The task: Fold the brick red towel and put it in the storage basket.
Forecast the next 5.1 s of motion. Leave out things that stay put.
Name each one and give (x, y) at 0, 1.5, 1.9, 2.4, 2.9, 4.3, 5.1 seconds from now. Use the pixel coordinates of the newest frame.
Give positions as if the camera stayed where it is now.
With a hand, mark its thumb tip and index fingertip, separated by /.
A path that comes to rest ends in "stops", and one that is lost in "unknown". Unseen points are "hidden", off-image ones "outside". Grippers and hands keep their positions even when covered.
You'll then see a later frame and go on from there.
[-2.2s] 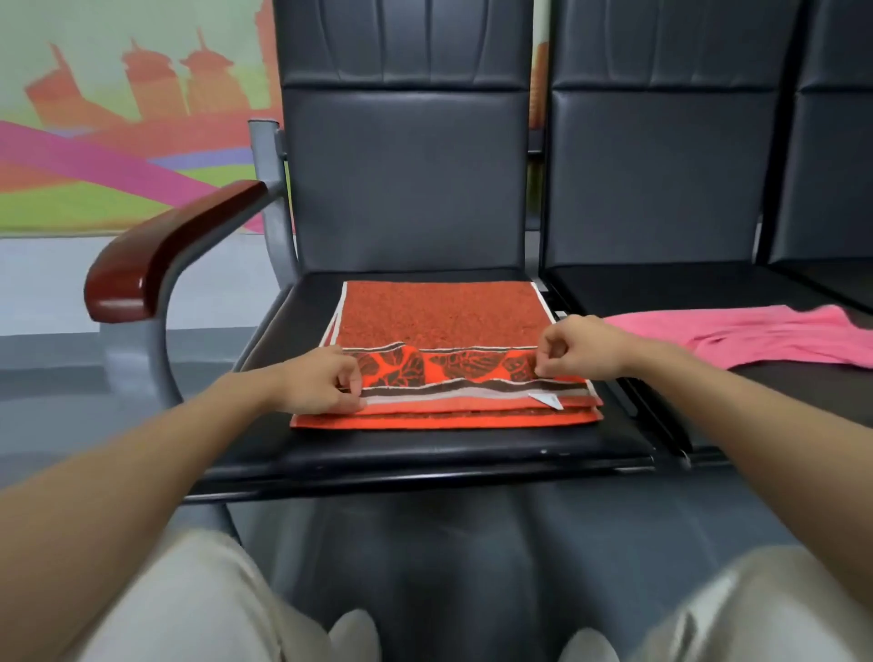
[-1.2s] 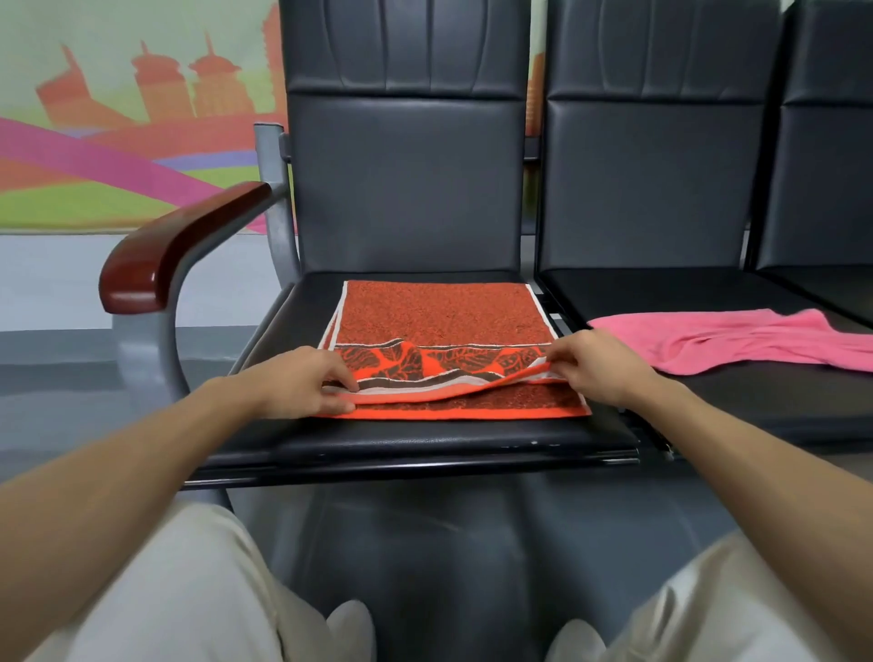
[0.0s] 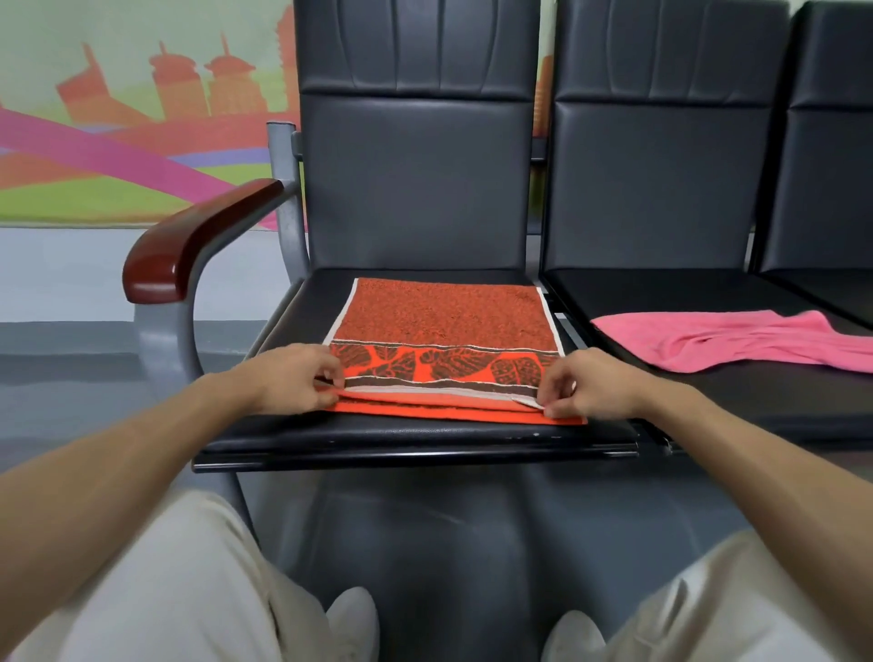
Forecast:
brick red towel: (447, 349) (447, 381) (438, 347) (439, 352) (428, 356) (519, 361) (471, 366)
left hand: (335, 397)/(337, 394) (336, 365)/(339, 357) (333, 287)/(344, 293) (343, 316)/(335, 298) (345, 345)/(335, 351) (483, 348)/(487, 350) (419, 428)/(430, 379)
right hand: (546, 417)/(548, 410) (560, 379)/(565, 375) (539, 302)/(533, 293) (523, 319)/(517, 311) (474, 364)/(471, 346) (541, 358)/(547, 376) (491, 394)/(497, 374)

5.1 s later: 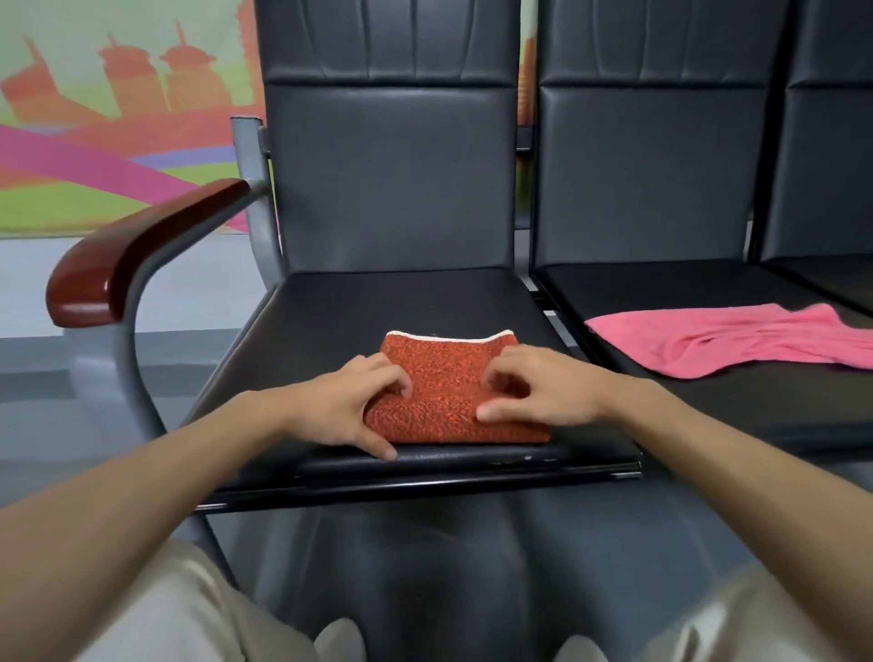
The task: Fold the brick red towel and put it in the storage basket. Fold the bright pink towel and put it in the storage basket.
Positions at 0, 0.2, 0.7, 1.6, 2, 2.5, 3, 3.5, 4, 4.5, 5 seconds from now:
brick red towel: (450, 390) (448, 383) (451, 382) (448, 362) (5, 439) outside outside outside hidden hidden hidden
bright pink towel: (734, 337) (734, 337) (734, 337) (734, 337) (734, 337) (734, 337) (734, 337) (734, 337) (819, 334) (821, 358) (635, 382)
left hand: (397, 457)/(409, 399) (394, 406)/(412, 378) (403, 335)/(386, 331) (413, 342)/(412, 308) (66, 326)/(66, 333) outside outside (152, 443)/(163, 434) (546, 349)/(555, 345) (559, 322)/(554, 351) (431, 335)/(447, 314)
right hand: (476, 416)/(483, 391) (500, 460)/(488, 387) (491, 362)/(501, 372) (500, 406)/(487, 387) (193, 413)/(215, 383) outside outside (214, 446)/(220, 457) (643, 360)/(653, 342) (603, 339)/(598, 342) (582, 338)/(582, 321)

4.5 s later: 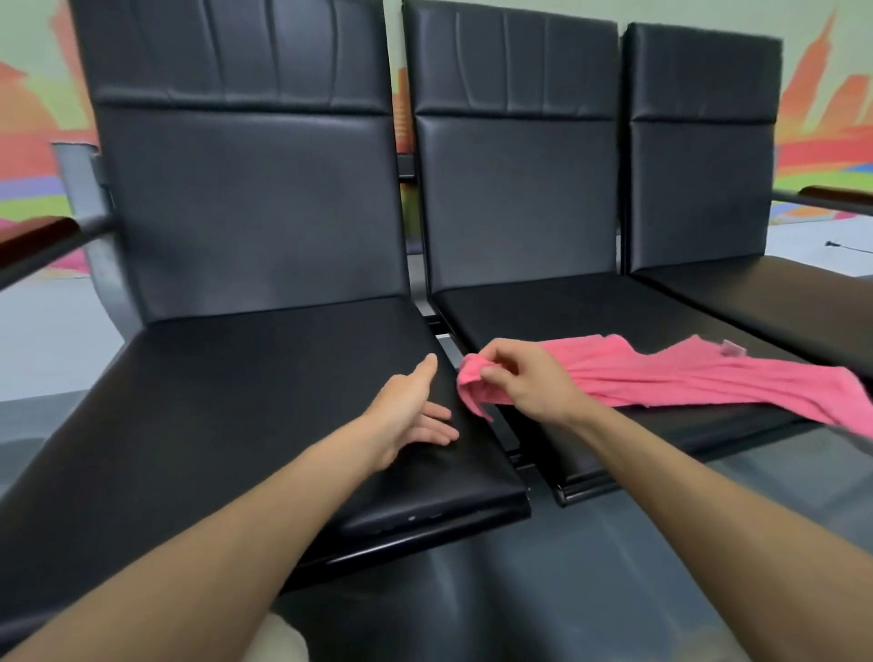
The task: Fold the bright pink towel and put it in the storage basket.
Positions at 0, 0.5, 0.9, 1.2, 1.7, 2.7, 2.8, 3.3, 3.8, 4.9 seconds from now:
bright pink towel: (668, 377) (506, 423) (391, 436) (413, 453) (363, 481) (299, 565) (284, 570) (230, 572) (159, 634) hidden
left hand: (437, 360)/(438, 389) (298, 390)/(318, 361) (254, 384)/(259, 354) (349, 406)/(357, 362) (248, 494)/(233, 503) (174, 410)/(202, 404) (156, 395)/(181, 398) (78, 337)/(94, 349) outside outside
right hand: (483, 372)/(478, 376) (463, 374)/(463, 354) (430, 409)/(415, 405) (385, 404)/(400, 397) (441, 435)/(473, 427) (448, 376)/(429, 381) (446, 381)/(447, 401) (444, 314)/(440, 294) (543, 167)/(510, 167) (492, 240)/(509, 252)

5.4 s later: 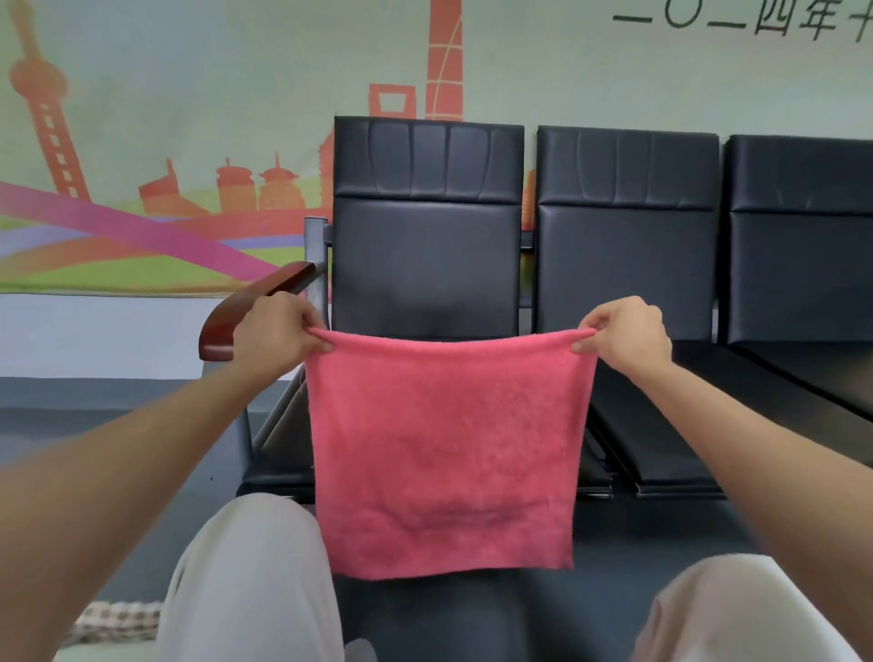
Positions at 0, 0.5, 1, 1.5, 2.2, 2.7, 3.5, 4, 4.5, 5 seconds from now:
bright pink towel: (447, 456) (444, 454) (449, 414) (446, 406) (449, 395) (451, 418) (435, 435) (426, 432) (446, 424) (496, 429)
left hand: (331, 348)/(326, 339) (359, 347)/(361, 351) (402, 384)/(399, 373) (375, 461)/(380, 443) (375, 421)/(355, 418) (364, 385)/(355, 401) (343, 384)/(344, 390) (350, 410)/(325, 410) (388, 368)/(388, 372) (512, 376)/(505, 358)
right hand: (570, 347)/(578, 334) (531, 357)/(523, 356) (503, 382)/(501, 370) (536, 478)/(530, 449) (544, 405)/(545, 413) (533, 414)/(540, 424) (510, 390)/(505, 394) (467, 413)/(463, 411) (495, 397)/(489, 395) (580, 393)/(570, 396)

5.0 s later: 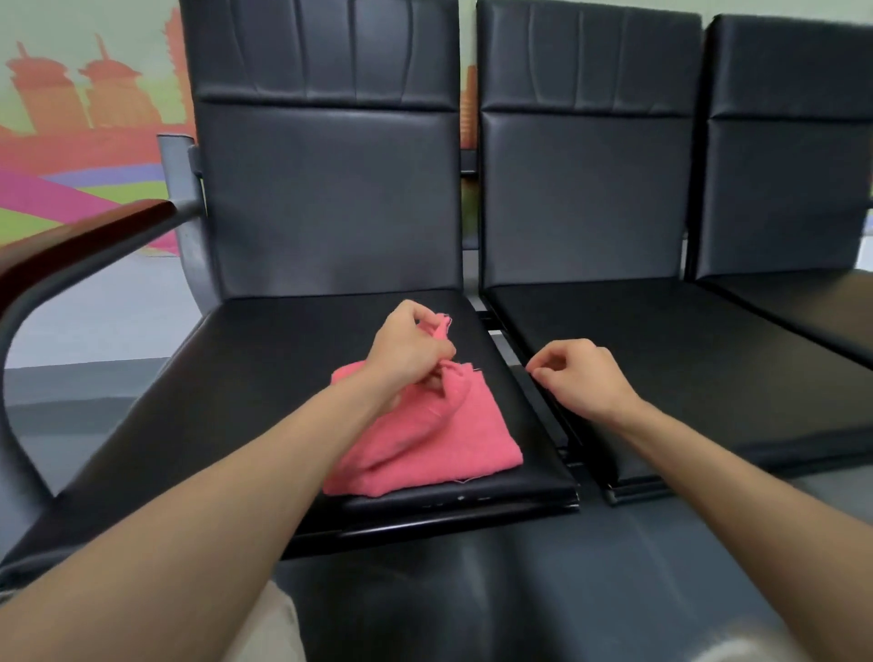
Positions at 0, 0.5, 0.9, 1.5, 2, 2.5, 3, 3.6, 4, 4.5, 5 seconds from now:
bright pink towel: (426, 430) (435, 431) (391, 433) (373, 412) (373, 426) (382, 429) (404, 411) (8, 410) outside outside outside
left hand: (445, 353)/(436, 327) (409, 390)/(429, 395) (355, 442)/(364, 437) (305, 429)/(333, 410) (323, 375)/(328, 375) (336, 411)/(297, 436) (366, 401)/(366, 355) outside outside outside outside
right hand: (540, 367)/(526, 372) (474, 409)/(470, 416) (407, 392)/(432, 420) (388, 474)/(391, 410) (430, 404)/(427, 405) (438, 409)/(439, 413) (422, 439)/(421, 417) (49, 415)/(105, 419) outside outside outside

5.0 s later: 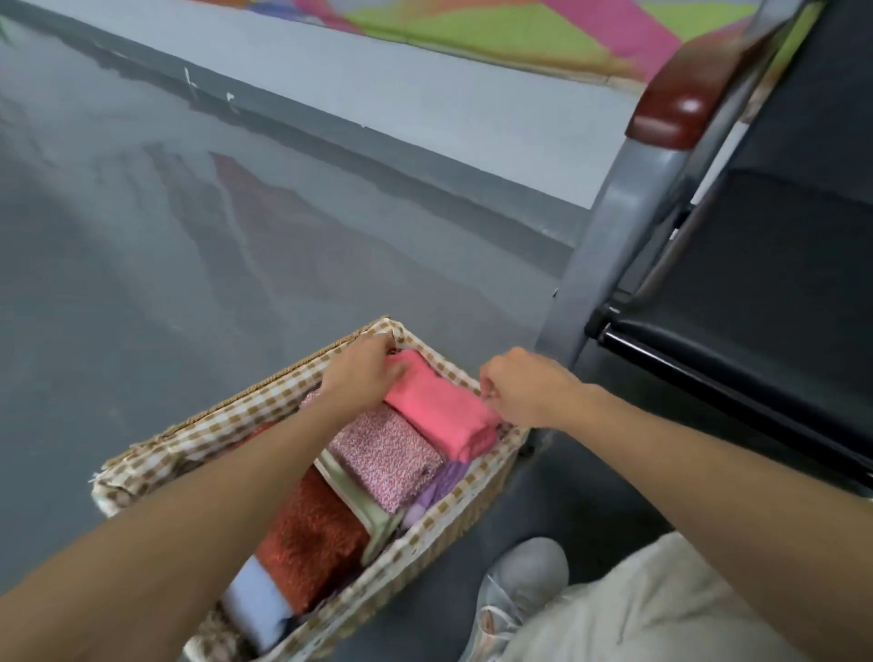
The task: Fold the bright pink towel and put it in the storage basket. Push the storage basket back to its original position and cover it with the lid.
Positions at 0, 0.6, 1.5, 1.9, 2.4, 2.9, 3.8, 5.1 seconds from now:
wicker storage basket with checkered lining: (327, 498) (327, 498) (327, 498) (346, 479) (318, 370) (356, 78) (509, 185) (507, 246)
left hand: (409, 358)/(396, 350) (524, 272)/(523, 274) (296, 343)/(304, 332) (176, 585)/(157, 606) (88, 421)/(91, 435) outside/(159, 15) (438, 131)/(435, 142) (476, 158)/(477, 157)
right hand: (499, 390)/(497, 398) (615, 311)/(599, 302) (437, 298)/(440, 303) (434, 370)/(444, 372) (431, 269)/(444, 283) (510, 26)/(516, 43) (603, 176)/(608, 189) (595, 206)/(592, 213)

